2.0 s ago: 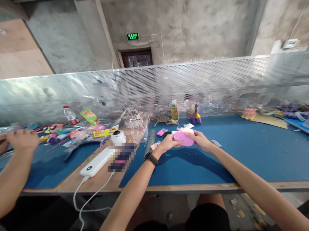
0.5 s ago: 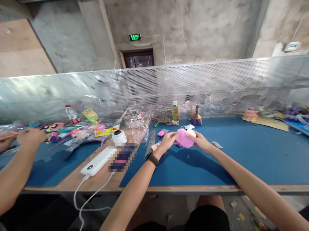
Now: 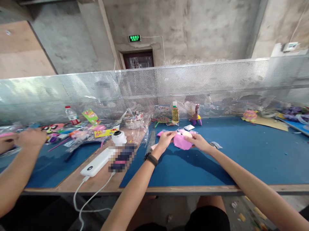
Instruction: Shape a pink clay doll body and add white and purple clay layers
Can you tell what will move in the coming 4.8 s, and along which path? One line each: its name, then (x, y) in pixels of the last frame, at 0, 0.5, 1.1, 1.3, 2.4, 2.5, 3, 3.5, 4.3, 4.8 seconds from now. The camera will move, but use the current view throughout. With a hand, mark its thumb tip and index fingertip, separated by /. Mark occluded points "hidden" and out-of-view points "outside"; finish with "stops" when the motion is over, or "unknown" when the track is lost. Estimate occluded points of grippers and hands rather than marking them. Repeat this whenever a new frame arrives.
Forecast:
flat pink clay piece: (182, 142) (186, 136) (185, 147) (183, 152) stops
purple clay packet: (178, 144) (178, 144) (167, 133) (169, 131) (183, 139) (183, 138) (183, 142) stops
left hand: (177, 132)/(178, 134) (176, 132)/(179, 135) (171, 134)/(170, 132) (173, 132)/(171, 129) (183, 140)/(183, 140) (185, 141)/(185, 141) (183, 140)/(182, 146) (182, 142)/(185, 144) (183, 142)/(183, 144) (183, 144)/(186, 143)
right hand: (184, 139)/(186, 141) (188, 134)/(188, 134) (187, 141)/(186, 140) (185, 143)/(186, 143) (185, 141)/(187, 146) (185, 142)/(187, 145) (184, 143)/(186, 146) (184, 146)/(186, 146) (186, 143)/(186, 142) (185, 143)/(185, 143)

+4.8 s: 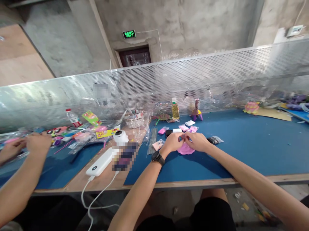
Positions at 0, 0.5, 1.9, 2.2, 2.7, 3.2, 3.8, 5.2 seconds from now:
purple clay packet: (184, 138) (184, 140) (184, 135) (186, 138) (184, 138) (186, 131) (192, 130) (192, 130)
pale peach clay packet: (158, 145) (158, 145) (158, 145) (158, 145) (158, 145) (158, 145) (162, 144) (182, 134)
left hand: (183, 140)/(186, 139) (183, 141)/(183, 144) (183, 137)/(180, 141) (185, 139)/(183, 144) (183, 139)/(181, 143) (181, 137)/(179, 141) (165, 148)/(158, 141) (180, 138)/(184, 130)
right hand: (186, 138)/(186, 139) (185, 142)/(187, 142) (186, 138)/(187, 139) (188, 140)/(188, 140) (187, 140)/(188, 140) (191, 130)/(191, 133) (199, 126)/(200, 124) (184, 137)/(184, 134)

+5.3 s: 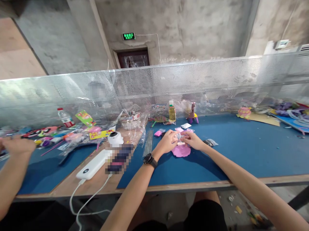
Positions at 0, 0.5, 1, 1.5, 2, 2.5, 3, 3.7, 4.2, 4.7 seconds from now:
left hand: (176, 140)/(181, 132) (177, 138)/(177, 134) (179, 139)/(180, 143) (178, 139)/(179, 143) (178, 140)/(179, 143) (178, 141)/(178, 145) (178, 141)/(176, 146) (179, 142)/(179, 146) (179, 138)/(177, 145) (176, 134)/(176, 135)
right hand: (181, 140)/(180, 138) (180, 138)/(181, 142) (180, 142)/(180, 143) (179, 142)/(180, 144) (181, 143)/(182, 144) (180, 143)/(182, 145) (181, 142)/(182, 144) (182, 143)/(182, 144) (183, 137)/(184, 138) (183, 135)/(180, 136)

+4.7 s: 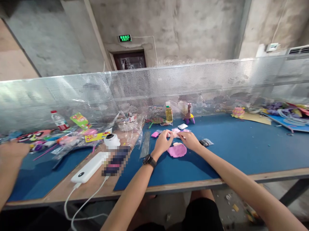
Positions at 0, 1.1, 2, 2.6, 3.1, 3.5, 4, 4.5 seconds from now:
pale peach clay packet: (173, 134) (174, 135) (175, 137) (174, 138) (173, 140) (152, 134) (152, 140) (152, 145)
left hand: (173, 135)/(173, 136) (177, 136)/(175, 142) (178, 140)/(175, 137) (177, 139)/(177, 141) (177, 137)/(174, 144) (158, 131)/(156, 138) (168, 143)/(169, 144) (169, 144)/(167, 147)
right hand: (180, 136)/(176, 136) (176, 139)/(178, 141) (178, 141)/(178, 144) (176, 141)/(178, 142) (176, 141)/(178, 143) (181, 132)/(180, 135) (179, 138)/(178, 137) (179, 136)/(180, 141)

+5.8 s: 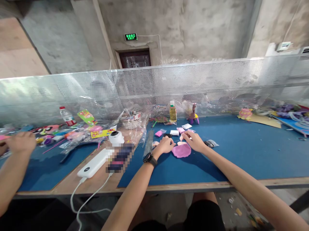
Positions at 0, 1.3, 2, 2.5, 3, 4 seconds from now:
left hand: (175, 144)/(173, 146) (181, 137)/(178, 133) (181, 139)/(180, 140) (180, 135)/(179, 142) (181, 138)/(180, 143) (182, 140)/(181, 142)

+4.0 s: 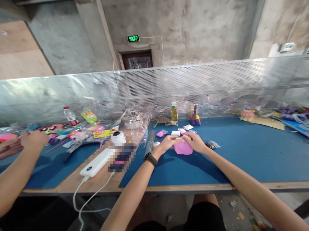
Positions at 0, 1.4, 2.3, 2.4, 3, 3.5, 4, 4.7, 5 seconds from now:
left hand: (184, 141)/(182, 143) (183, 141)/(182, 140) (182, 140)/(181, 141) (181, 139)/(181, 141) (183, 140)/(176, 144) (183, 140)/(177, 144) (182, 138)/(175, 144) (181, 139)/(175, 145) (179, 136)/(178, 141)
right hand: (183, 137)/(182, 138) (184, 136)/(183, 137) (183, 137)/(184, 140) (183, 138)/(184, 141) (182, 138)/(188, 144) (183, 137)/(188, 143) (182, 137)/(189, 143) (183, 137)/(190, 143) (184, 136)/(191, 142)

